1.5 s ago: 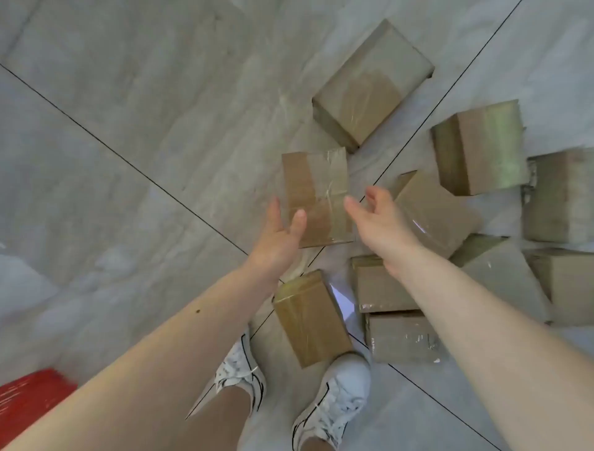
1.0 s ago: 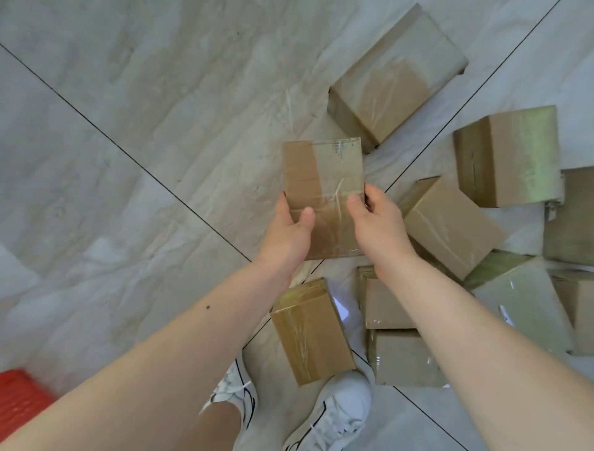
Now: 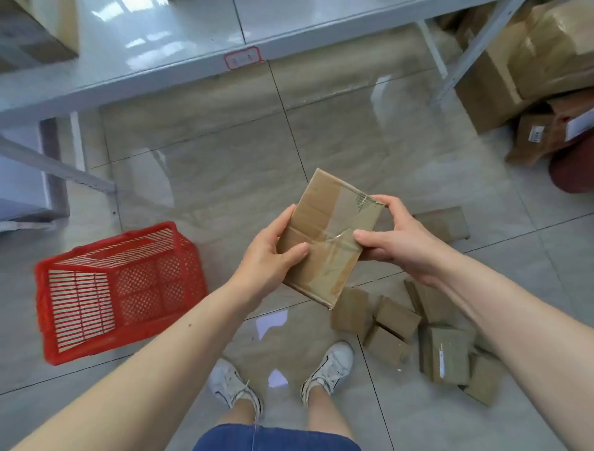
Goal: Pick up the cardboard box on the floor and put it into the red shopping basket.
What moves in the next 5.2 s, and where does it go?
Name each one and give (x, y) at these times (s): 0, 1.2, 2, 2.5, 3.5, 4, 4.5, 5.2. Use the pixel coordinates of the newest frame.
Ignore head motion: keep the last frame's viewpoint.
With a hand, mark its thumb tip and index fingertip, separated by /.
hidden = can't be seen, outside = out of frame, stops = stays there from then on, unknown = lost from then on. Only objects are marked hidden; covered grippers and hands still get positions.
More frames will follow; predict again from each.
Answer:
cardboard box with brown and clear tape: (327, 237) (14, 275) (108, 283) (114, 278) (114, 278) (114, 278) hidden hidden
left hand: (309, 248)/(304, 205) outside (90, 294)/(89, 283) (84, 294)/(84, 281) outside/(11, 299) (163, 370)/(177, 326) (311, 270)/(310, 245) (457, 170)/(442, 159)
right hand: (355, 236)/(364, 199) (42, 270)/(69, 269) (126, 289)/(137, 285) (125, 294)/(141, 283) (48, 340)/(65, 332) (207, 398)/(228, 382) (352, 313)/(365, 308) (480, 220)/(488, 236)

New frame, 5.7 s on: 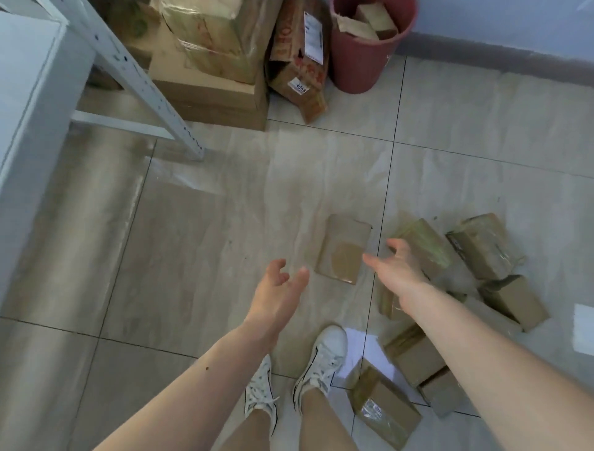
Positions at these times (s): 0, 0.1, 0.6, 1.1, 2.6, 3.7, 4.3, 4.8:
cardboard box with a round brown patch: (343, 248) (343, 248) (343, 248) (336, 247) outside outside outside outside
left hand: (306, 264)/(286, 256) (319, 264)/(298, 256) (335, 260)/(312, 253) (316, 264)/(303, 253) outside outside outside outside
right hand: (363, 250)/(387, 239) (357, 243)/(378, 233) (353, 225)/(366, 215) (351, 227)/(364, 217) outside outside outside outside

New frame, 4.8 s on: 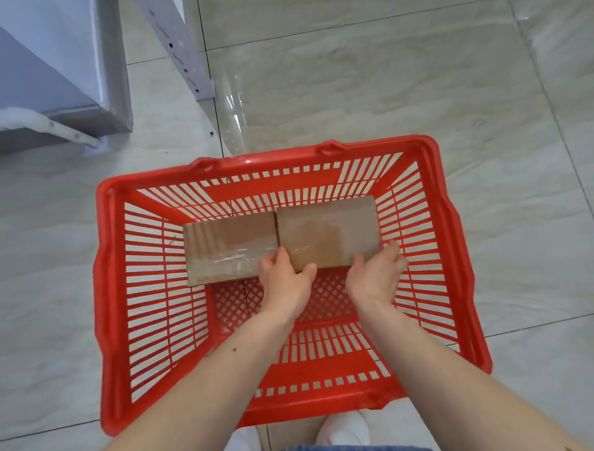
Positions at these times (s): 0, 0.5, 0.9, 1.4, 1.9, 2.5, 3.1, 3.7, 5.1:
left hand: (312, 259)/(288, 244) (325, 273)/(306, 249) unknown
right hand: (360, 254)/(388, 239) (375, 268)/(387, 243) unknown

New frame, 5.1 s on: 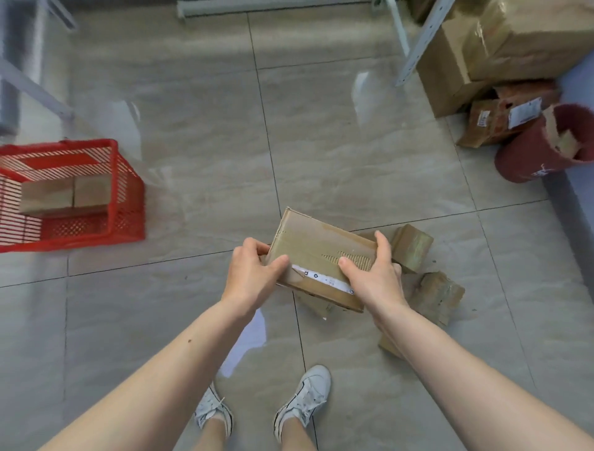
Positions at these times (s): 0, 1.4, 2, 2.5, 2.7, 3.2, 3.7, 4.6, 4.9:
cardboard box with a white label strip: (322, 259) outside outside (44, 224) stops
left hand: (286, 254)/(273, 252) outside outside (9, 225)/(21, 226) (22, 230)/(27, 231) outside outside (118, 205)/(132, 210) (248, 227)/(254, 233)
right hand: (344, 254)/(379, 227) outside outside/(15, 196) (45, 230)/(64, 217) (47, 235)/(58, 222) outside/(18, 202) outside (147, 248)/(158, 243) (269, 271)/(277, 265)

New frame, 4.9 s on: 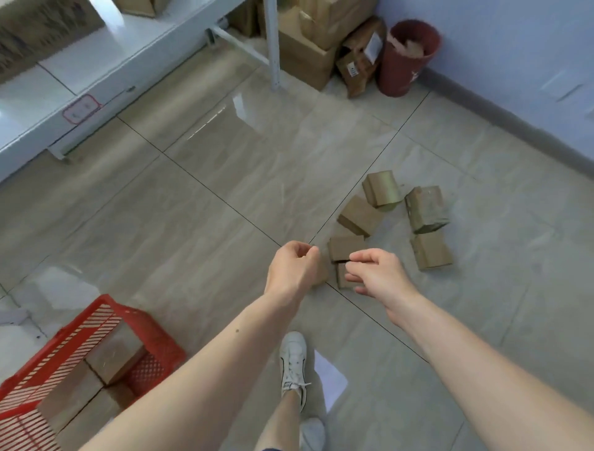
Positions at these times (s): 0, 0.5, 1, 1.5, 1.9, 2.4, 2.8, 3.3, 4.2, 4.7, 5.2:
worn cardboard box with printed text: (426, 208) (426, 208) (426, 208) (426, 208) (426, 208) (438, 198) (459, 155) (471, 149) (295, 303) (151, 346) (47, 429)
left hand: (313, 247)/(316, 249) (428, 196)/(426, 203) (489, 184)/(481, 191) (470, 169)/(456, 174) (441, 202)/(417, 201) (444, 198)/(437, 194) (471, 150)/(440, 156) (462, 148)/(441, 138) (267, 321)/(255, 316) (119, 392)/(112, 389) outside
right hand: (349, 264)/(348, 257) (467, 214)/(465, 209) (536, 199)/(535, 195) (495, 182)/(496, 181) (450, 206)/(453, 202) (450, 200)/(444, 199) (480, 150)/(473, 143) (496, 137)/(480, 126) (308, 286)/(291, 276) (156, 325)/(163, 307) (63, 406)/(47, 411)

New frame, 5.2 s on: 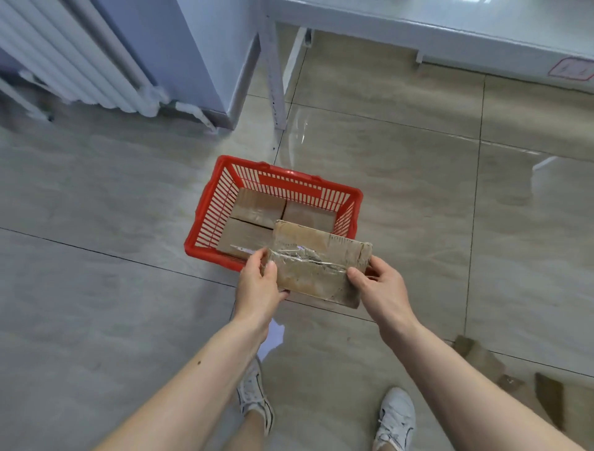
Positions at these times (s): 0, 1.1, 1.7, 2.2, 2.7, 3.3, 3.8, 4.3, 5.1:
worn cardboard box with printed text: (318, 263) (294, 252) stops
small brown taped cardboard box: (478, 358) (478, 358) (478, 358) (478, 358) (478, 358) (478, 358) (478, 358) (470, 369) (561, 372)
left hand: (267, 261)/(269, 244) (280, 249)/(273, 246) (287, 234)/(284, 234) (346, 259)/(345, 268) (471, 374)/(462, 379) (577, 399)/(567, 404) (509, 374)/(491, 360) (471, 366)/(472, 367) (585, 378)/(570, 344)
right hand: (351, 270)/(346, 262) (313, 235)/(315, 250) (327, 233)/(321, 237) (411, 288)/(390, 285) (555, 442)/(505, 416) outside (535, 397)/(513, 396) (501, 377)/(492, 379) outside

